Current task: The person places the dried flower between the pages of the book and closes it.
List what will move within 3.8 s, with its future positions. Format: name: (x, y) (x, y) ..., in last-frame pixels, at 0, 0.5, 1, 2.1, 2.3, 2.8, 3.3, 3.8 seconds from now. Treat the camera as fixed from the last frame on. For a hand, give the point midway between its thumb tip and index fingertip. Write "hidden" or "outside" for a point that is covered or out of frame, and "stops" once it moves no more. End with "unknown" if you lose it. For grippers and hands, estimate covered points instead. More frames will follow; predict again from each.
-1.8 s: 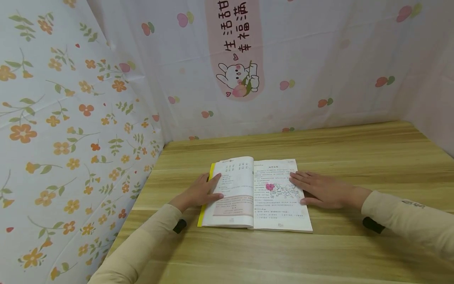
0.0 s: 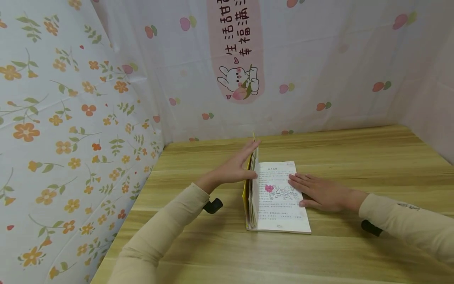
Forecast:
left hand: (263, 157) (286, 160) (298, 164) (277, 197) (271, 199) (267, 201) unknown
right hand: (298, 193) (297, 193) (302, 176) (293, 186) (293, 193) (293, 199) unknown

